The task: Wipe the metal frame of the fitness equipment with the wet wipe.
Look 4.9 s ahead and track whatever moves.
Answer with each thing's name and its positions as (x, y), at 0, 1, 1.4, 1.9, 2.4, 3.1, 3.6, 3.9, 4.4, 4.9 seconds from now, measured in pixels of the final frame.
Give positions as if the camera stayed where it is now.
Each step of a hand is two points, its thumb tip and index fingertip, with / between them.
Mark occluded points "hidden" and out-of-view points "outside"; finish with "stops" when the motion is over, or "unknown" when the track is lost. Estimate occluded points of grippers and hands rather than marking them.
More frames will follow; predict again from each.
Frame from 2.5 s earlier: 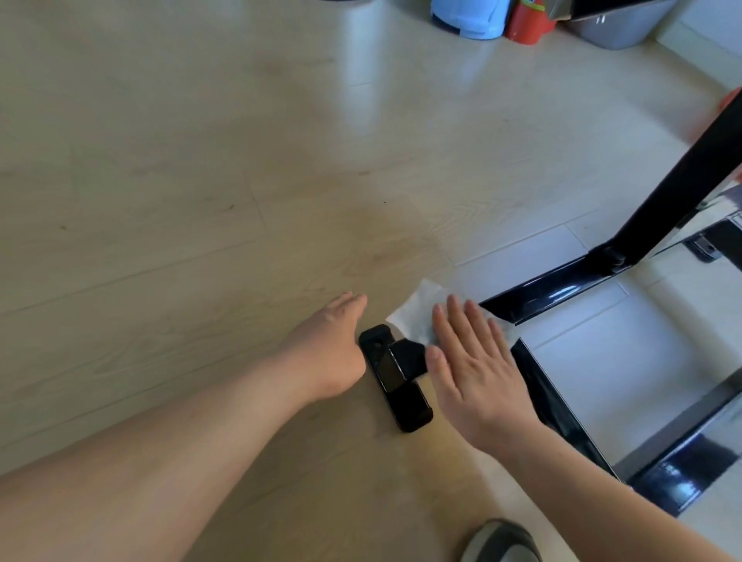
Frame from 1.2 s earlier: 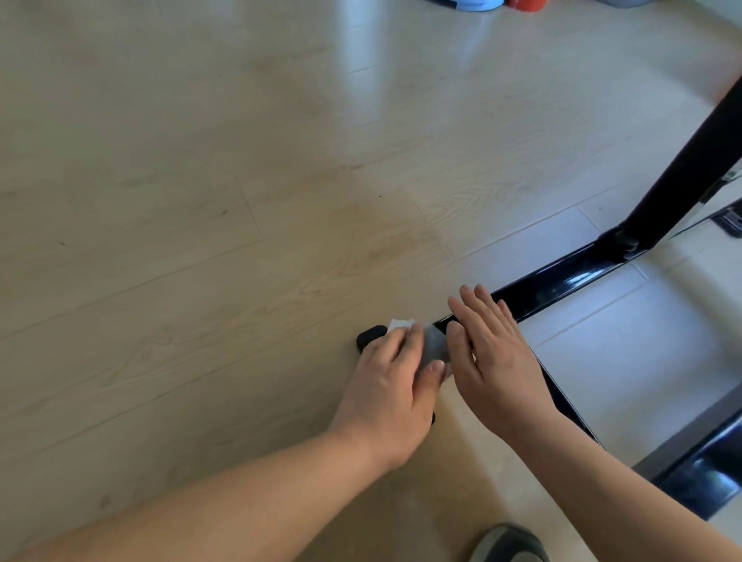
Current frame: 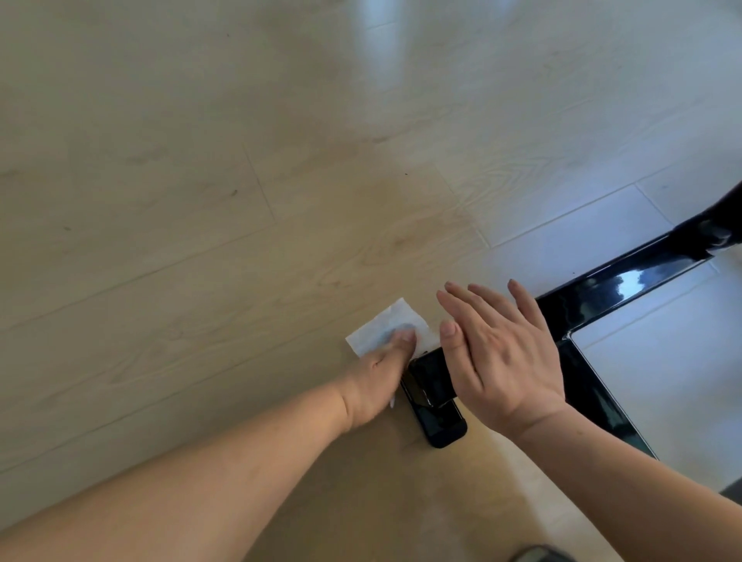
white wet wipe: (390, 334) (381, 390) (372, 392) (396, 397) (403, 371) (442, 449) (484, 455) (437, 447) (435, 435) (452, 430)
left hand: (413, 321)/(421, 338) (435, 337)/(431, 351) (417, 342)/(438, 353) (470, 351)/(432, 339) (468, 374)/(423, 326) (516, 494)/(454, 403) (439, 447)/(422, 411) (401, 457)/(392, 414) (399, 451)/(388, 407) (407, 437)/(401, 396)
right hand: (451, 316)/(445, 296) (451, 315)/(441, 302) (451, 315)/(437, 299) (451, 320)/(437, 298) (456, 321)/(439, 300) (477, 420)/(441, 460) (510, 423)/(486, 449) (435, 447)/(455, 387) (407, 465)/(433, 403) (439, 443)/(450, 388)

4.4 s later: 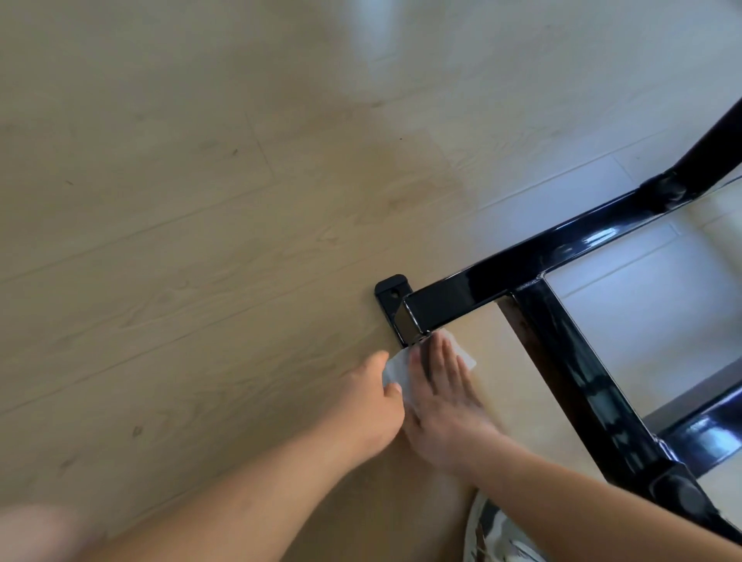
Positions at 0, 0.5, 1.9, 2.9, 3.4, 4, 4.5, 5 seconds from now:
white wet wipe: (424, 367) (439, 365) (696, 397) (727, 399) outside outside outside outside
left hand: (393, 377)/(382, 344) (400, 366)/(394, 336) (684, 382)/(689, 351) (642, 365)/(631, 318) (641, 363)/(631, 315) (648, 338)/(637, 295) (673, 329)/(626, 281) (684, 325)/(637, 274)
right hand: (400, 392)/(422, 342) (427, 375)/(439, 330) (712, 411)/outside (726, 405)/outside (722, 361)/outside outside outside (716, 306)/outside

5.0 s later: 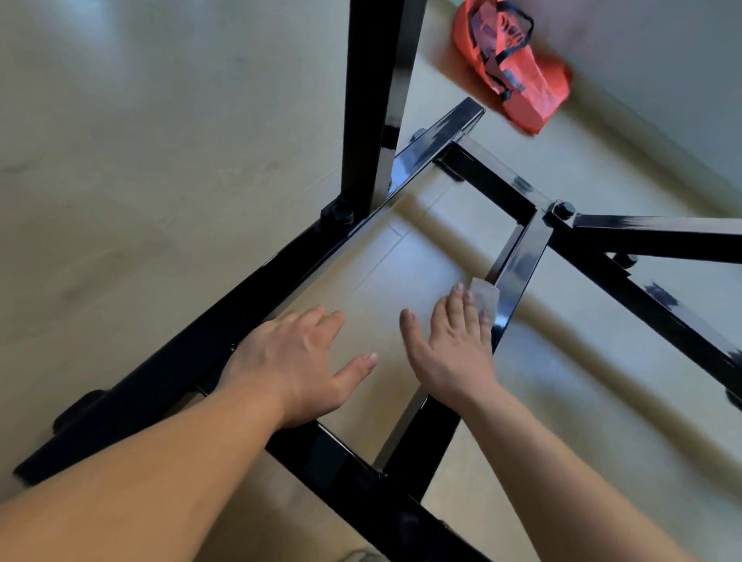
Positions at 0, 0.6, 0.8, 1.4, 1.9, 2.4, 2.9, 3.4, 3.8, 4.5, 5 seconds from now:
white wet wipe: (482, 299) (447, 336) (420, 367) (390, 407) (384, 415) (425, 367) (458, 326) (487, 292) (504, 302) (503, 322) (506, 328)
left hand: (374, 350)/(343, 303) (350, 345)/(342, 317) (353, 345)/(344, 318) (312, 391)/(320, 358) (322, 404)/(321, 354) (316, 403)/(298, 371) (320, 403)/(308, 363) (315, 406)/(303, 369) (314, 407)/(301, 373) (316, 403)/(296, 381) (316, 403)/(292, 385)
right hand: (409, 310)/(452, 289) (403, 370)/(404, 369) (389, 396)/(401, 417) (349, 437)/(383, 463) (336, 443)/(381, 465) (368, 399)/(403, 419) (386, 377)/(415, 413) (450, 307)/(451, 309) (475, 318)/(488, 297) (441, 331)/(489, 304) (446, 327)/(493, 305)

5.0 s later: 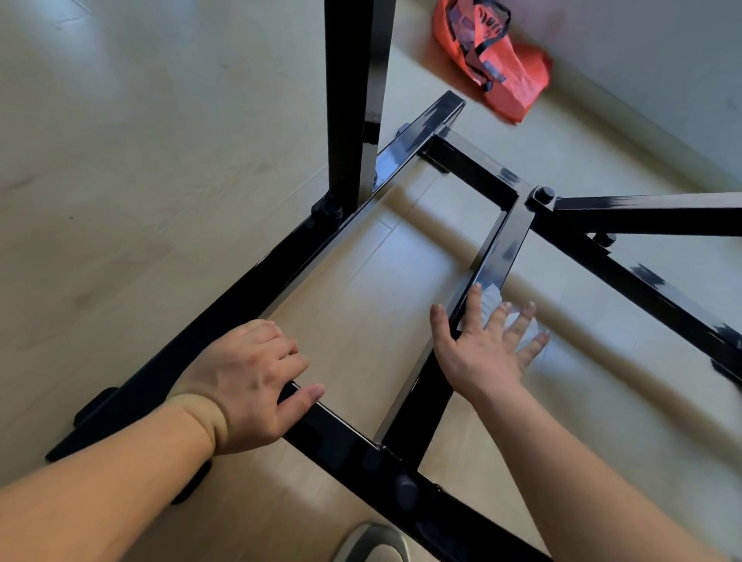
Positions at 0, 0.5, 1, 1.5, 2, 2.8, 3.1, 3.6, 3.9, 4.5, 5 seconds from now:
white wet wipe: (490, 307) (487, 298) (434, 354) (364, 366) (295, 309) (209, 279) (272, 231) (291, 23) (312, 24) outside outside
left hand: (317, 383)/(294, 370) (317, 381)/(292, 374) (318, 383)/(290, 377) (322, 381)/(317, 334) (196, 363)/(180, 310) (185, 349)/(174, 303) (187, 350)/(169, 297) (176, 284)/(124, 211) (178, 265)/(120, 185) (192, 285)/(167, 237) (202, 295)/(188, 246)
right hand: (434, 309)/(479, 286) (419, 310)/(477, 290) (360, 398)/(419, 357) (326, 398)/(358, 358) (279, 331)/(299, 272) (194, 325)/(188, 295) (246, 272)/(245, 247) (253, 123)/(277, 68) (296, 123)/(310, 65) (296, 55)/outside outside

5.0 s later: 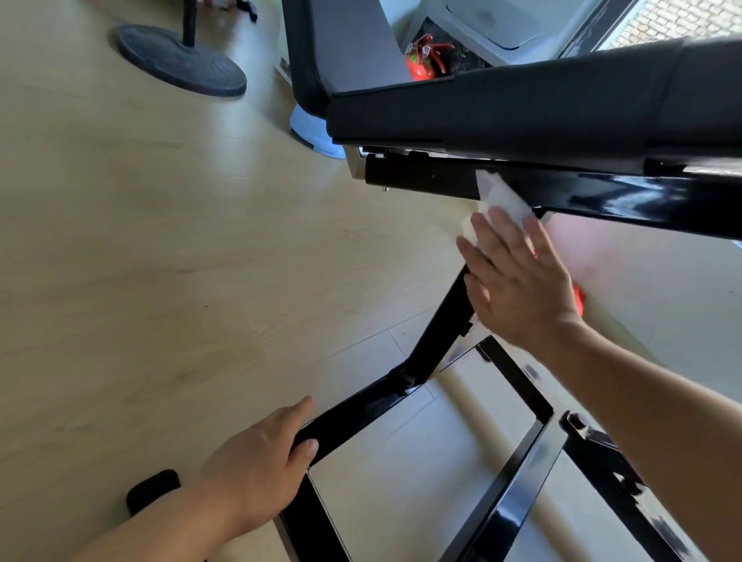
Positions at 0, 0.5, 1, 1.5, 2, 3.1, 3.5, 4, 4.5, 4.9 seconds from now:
white wet wipe: (499, 203) (490, 222) (421, 340) (431, 328) (444, 332) (379, 399) (442, 366) (504, 303) (539, 240) (534, 235)
left hand: (315, 428)/(312, 381) (320, 429)/(318, 380) (316, 431)/(315, 388) (323, 438)/(319, 392) (323, 443)/(322, 393) (361, 371)/(366, 372) (362, 325)/(366, 317) (406, 337)/(405, 314) (404, 314)/(390, 293) (405, 311)/(395, 291)
right hand: (474, 269)/(471, 230) (462, 290)/(462, 244) (401, 391)/(414, 352) (407, 371)/(422, 343) (412, 372)/(428, 338) (406, 386)/(388, 395) (480, 364)/(459, 372) (509, 300)/(490, 313) (521, 237)/(547, 234) (564, 239)/(547, 223)

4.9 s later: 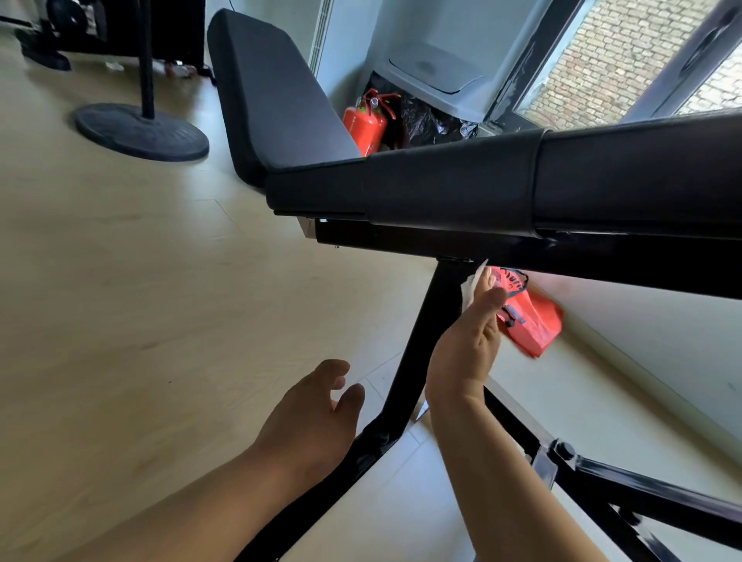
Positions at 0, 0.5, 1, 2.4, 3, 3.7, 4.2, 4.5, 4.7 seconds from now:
white wet wipe: (473, 285) (473, 298) (454, 307) (419, 390) (424, 346) (261, 504) outside outside outside
left hand: (355, 378)/(348, 354) (343, 390)/(335, 369) (350, 407)/(341, 382) (339, 493)/(316, 448) (343, 500)/(317, 449) (250, 495)/(269, 495) outside outside outside
right hand: (498, 289)/(486, 270) (453, 305)/(483, 293) (445, 316)/(482, 300) (398, 390)/(440, 382) (402, 359)/(456, 340) (285, 490)/(257, 465) outside outside outside

